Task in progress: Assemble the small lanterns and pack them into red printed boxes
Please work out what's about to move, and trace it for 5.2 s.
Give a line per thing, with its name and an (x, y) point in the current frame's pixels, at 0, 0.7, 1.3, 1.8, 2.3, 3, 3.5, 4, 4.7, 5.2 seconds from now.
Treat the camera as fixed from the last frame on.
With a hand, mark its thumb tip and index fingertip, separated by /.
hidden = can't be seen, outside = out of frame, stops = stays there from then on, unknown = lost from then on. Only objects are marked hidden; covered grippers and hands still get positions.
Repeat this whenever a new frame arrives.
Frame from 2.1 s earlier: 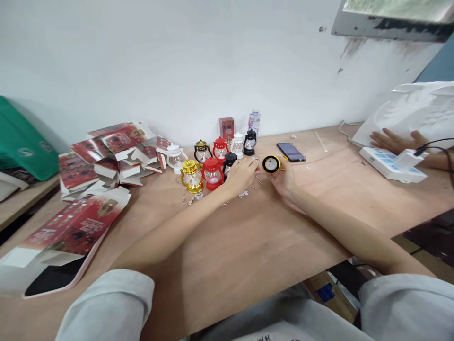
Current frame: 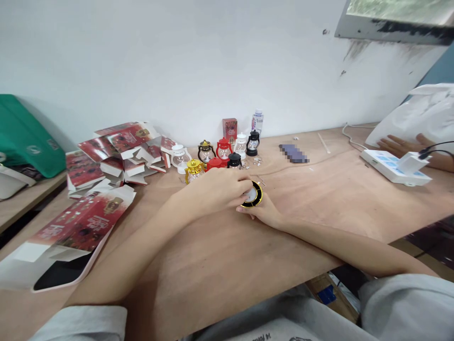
gold mini lantern: (252, 195) (247, 201) (249, 204) (252, 202) (261, 216) (248, 196) (249, 198) (247, 201) (247, 198) (254, 190)
left hand: (247, 194)/(243, 195) (240, 200)/(234, 199) (235, 205)/(227, 208) (247, 206)/(251, 203) (255, 221)/(269, 210) (245, 205)/(250, 190) (245, 206)/(247, 192) (245, 209)/(245, 191) (246, 207)/(241, 190) (240, 178)/(239, 179)
right hand: (236, 209)/(240, 199) (237, 219)/(236, 205) (238, 219)/(240, 203) (253, 233)/(246, 217) (282, 247)/(250, 233) (241, 227)/(238, 207) (238, 223)/(241, 213) (239, 224)/(235, 209) (240, 224)/(241, 214) (241, 211)/(243, 205)

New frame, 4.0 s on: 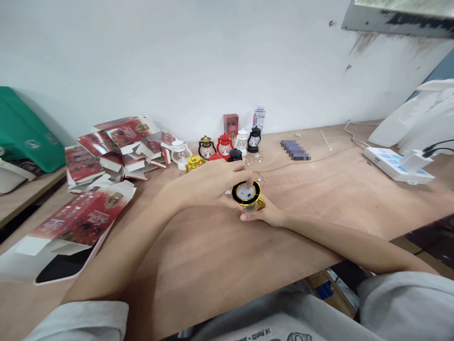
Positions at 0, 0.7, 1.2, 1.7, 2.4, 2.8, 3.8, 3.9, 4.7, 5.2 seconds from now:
gold mini lantern: (248, 197) (248, 195) (255, 186) (284, 161) (262, 181) (258, 182) (251, 189) (254, 190) (254, 186) (253, 186)
left hand: (245, 205)/(245, 187) (247, 203)/(242, 186) (241, 174)/(240, 175) (256, 170)/(257, 172) (255, 166)/(255, 168) (253, 176)/(254, 178) (243, 181)/(241, 186) stops
right hand: (239, 220)/(236, 205) (240, 220)/(241, 211) (242, 207)/(244, 201) (269, 167)/(275, 166) (248, 188)/(251, 172) (246, 196)/(245, 186) (246, 205)/(244, 195) stops

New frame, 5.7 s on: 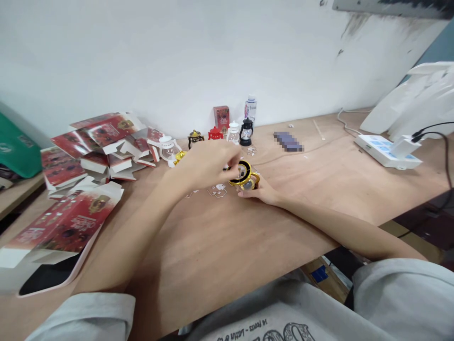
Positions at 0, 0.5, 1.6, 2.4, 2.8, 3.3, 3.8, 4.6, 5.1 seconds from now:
gold mini lantern: (245, 177) (251, 154) (279, 148) (259, 142) (245, 150) (242, 154) (245, 155) stops
left hand: (233, 163)/(230, 165) (241, 173)/(249, 170) (263, 171)/(258, 167) (283, 219)/(285, 204) (284, 246)/(293, 226) (283, 245)/(292, 227) (284, 246)/(292, 228) (265, 213)/(273, 200) (265, 213)/(272, 200)
right hand: (238, 195)/(239, 186) (251, 163)/(252, 155) (274, 151)/(276, 145) (261, 150)/(271, 142) (249, 152)/(249, 139) (239, 153)/(241, 144) (246, 157)/(247, 145) (218, 120)/(215, 109) (219, 126)/(216, 117)

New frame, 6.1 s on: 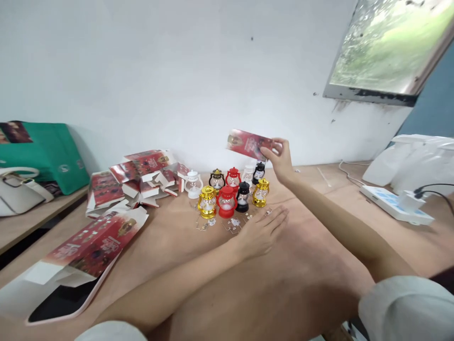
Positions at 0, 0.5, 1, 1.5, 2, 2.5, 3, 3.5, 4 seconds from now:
red printed lantern box: (250, 145) (241, 241) (237, 243) (235, 243) (236, 244) (231, 235) (229, 233) (231, 238) (238, 242)
left hand: (276, 234)/(287, 218) (223, 253)/(225, 226) (219, 254)/(220, 229) (221, 255)/(222, 229) (221, 256)/(221, 230) (223, 252)/(214, 229) (221, 249)/(208, 227) (221, 255)/(217, 226) (225, 265)/(227, 237)
right hand: (260, 150)/(270, 140) (260, 237)/(256, 226) (262, 234)/(254, 224) (263, 240)/(252, 224) (266, 240)/(259, 224) (262, 223)/(262, 220) (273, 225)/(269, 238) (263, 224)/(254, 218) (258, 237)/(251, 235)

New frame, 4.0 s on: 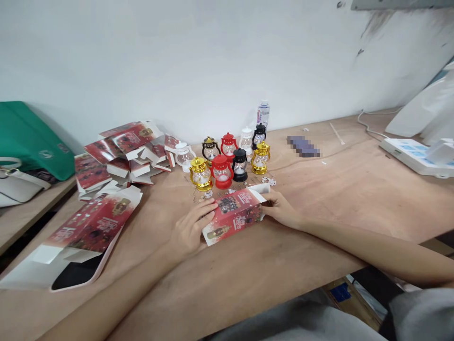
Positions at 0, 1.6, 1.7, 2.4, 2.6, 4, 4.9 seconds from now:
red printed lantern box: (232, 215) (224, 208) (223, 208) (226, 211) (235, 202) (231, 174) (209, 163)
bronze mini lantern: hidden (303, 172) (301, 173) (299, 173) (301, 173) (302, 183) (302, 183)
left hand: (219, 237)/(217, 213) (214, 224)/(208, 200) (215, 223)/(206, 196) (219, 226)/(197, 186) (230, 224)/(221, 168) (234, 198)/(227, 165) (224, 192)/(219, 136)
right hand: (253, 208)/(247, 207) (310, 151)/(312, 155) (308, 154)/(308, 159) (303, 156)/(305, 157) (300, 154)/(303, 148) (239, 198)/(255, 161) (248, 146)/(253, 137)

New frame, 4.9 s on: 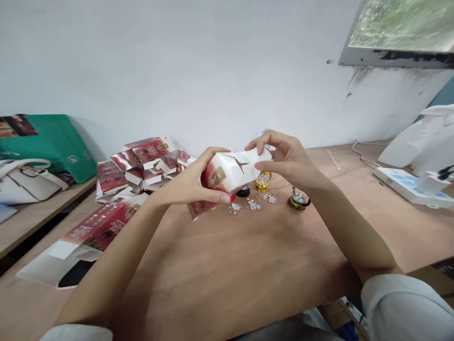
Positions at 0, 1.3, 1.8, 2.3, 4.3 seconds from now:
red printed lantern box: (223, 177) (226, 180) (223, 185) (170, 158) (155, 202)
left hand: (234, 201)/(232, 156) (237, 191)/(224, 168) (228, 184)/(229, 166) (177, 155)/(163, 142) (272, 256)/(284, 242)
right hand: (255, 166)/(260, 160) (241, 187)/(245, 173) (246, 179)/(260, 167) (254, 153)/(262, 119) (294, 203)/(295, 193)

